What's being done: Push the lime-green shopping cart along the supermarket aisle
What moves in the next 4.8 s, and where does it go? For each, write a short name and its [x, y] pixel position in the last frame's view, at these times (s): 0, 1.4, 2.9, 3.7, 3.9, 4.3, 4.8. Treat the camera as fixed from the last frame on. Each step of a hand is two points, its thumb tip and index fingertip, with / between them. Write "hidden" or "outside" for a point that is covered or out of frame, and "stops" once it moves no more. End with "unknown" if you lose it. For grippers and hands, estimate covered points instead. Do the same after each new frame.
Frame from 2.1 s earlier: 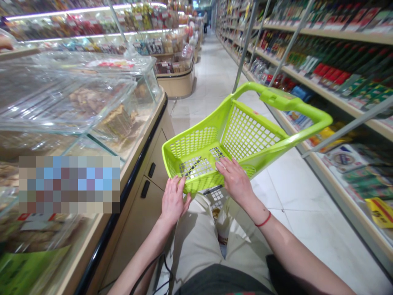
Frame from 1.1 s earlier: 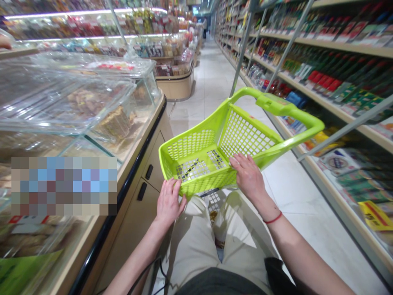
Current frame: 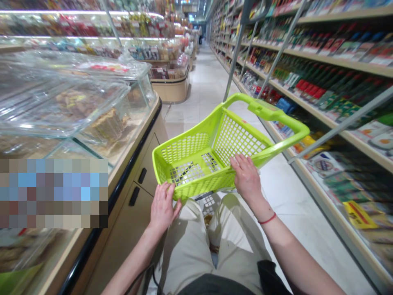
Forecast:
right hand: [240, 171]/[230, 159] [248, 168]/[235, 158] [244, 170]/[232, 158] [244, 169]/[233, 158] [245, 169]/[233, 158] [252, 165]/[242, 153] [247, 168]/[235, 157]

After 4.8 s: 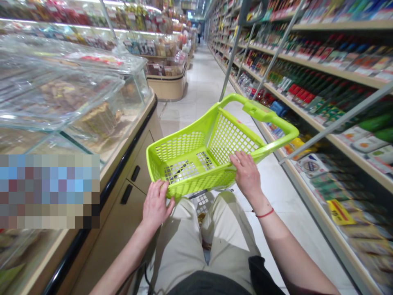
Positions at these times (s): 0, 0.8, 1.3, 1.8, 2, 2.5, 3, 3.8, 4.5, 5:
left hand: [172, 196]/[169, 181] [172, 196]/[169, 182] [173, 196]/[169, 182] [173, 196]/[169, 182] [173, 197]/[170, 181] [173, 197]/[170, 182] [176, 199]/[170, 179] [190, 194]/[188, 174] stops
right hand: [240, 168]/[229, 156] [228, 174]/[215, 163] [229, 172]/[220, 160] [230, 172]/[220, 161] [232, 171]/[223, 160] [215, 179]/[202, 167] [209, 180]/[199, 167] [232, 168]/[224, 157] [231, 169]/[221, 158] [205, 179]/[196, 167]

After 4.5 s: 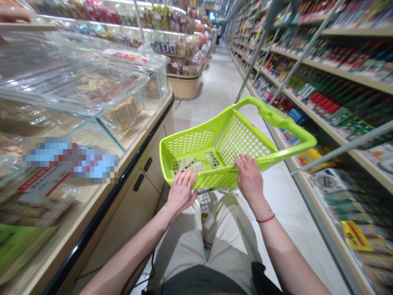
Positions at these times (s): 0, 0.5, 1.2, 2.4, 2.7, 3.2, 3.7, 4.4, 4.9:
right hand: [241, 171]/[233, 159] [214, 177]/[206, 165] [207, 179]/[200, 166] [228, 176]/[219, 163] [219, 177]/[211, 164] [231, 175]/[221, 163] [212, 179]/[203, 166] [223, 176]/[216, 163] [235, 175]/[226, 162]

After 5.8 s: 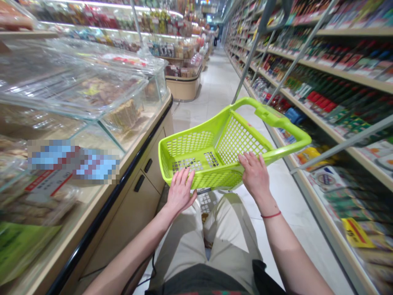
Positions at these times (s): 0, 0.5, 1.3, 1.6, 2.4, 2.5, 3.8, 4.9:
left hand: [196, 189]/[194, 171] [207, 188]/[202, 167] [221, 186]/[222, 165] [221, 187]/[221, 166] [217, 187]/[218, 165] stops
right hand: [246, 168]/[237, 157] [239, 167]/[234, 157] [249, 167]/[241, 155] [238, 171]/[230, 158] [245, 169]/[238, 155] [245, 170]/[236, 156] [262, 165]/[256, 150] [234, 174]/[227, 159]

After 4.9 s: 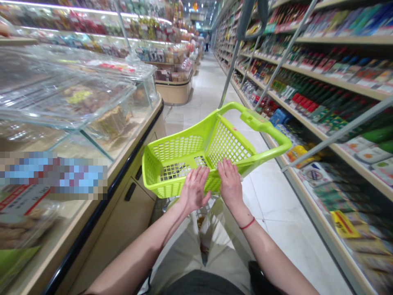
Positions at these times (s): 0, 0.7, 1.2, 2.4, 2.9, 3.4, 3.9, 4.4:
right hand: [225, 176]/[218, 162] [227, 176]/[220, 160] [234, 174]/[225, 160] [254, 168]/[247, 152] [238, 175]/[230, 160] [252, 169]/[245, 153] [241, 172]/[232, 158] [237, 174]/[229, 158]

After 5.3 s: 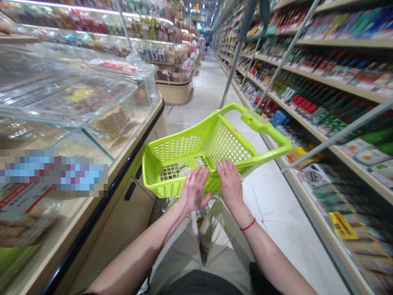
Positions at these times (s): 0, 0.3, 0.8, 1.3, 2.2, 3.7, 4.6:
right hand: [225, 177]/[216, 163] [229, 176]/[219, 163] [226, 177]/[218, 163] [237, 174]/[227, 161] [244, 172]/[234, 158] [227, 177]/[219, 163] [232, 175]/[224, 162]

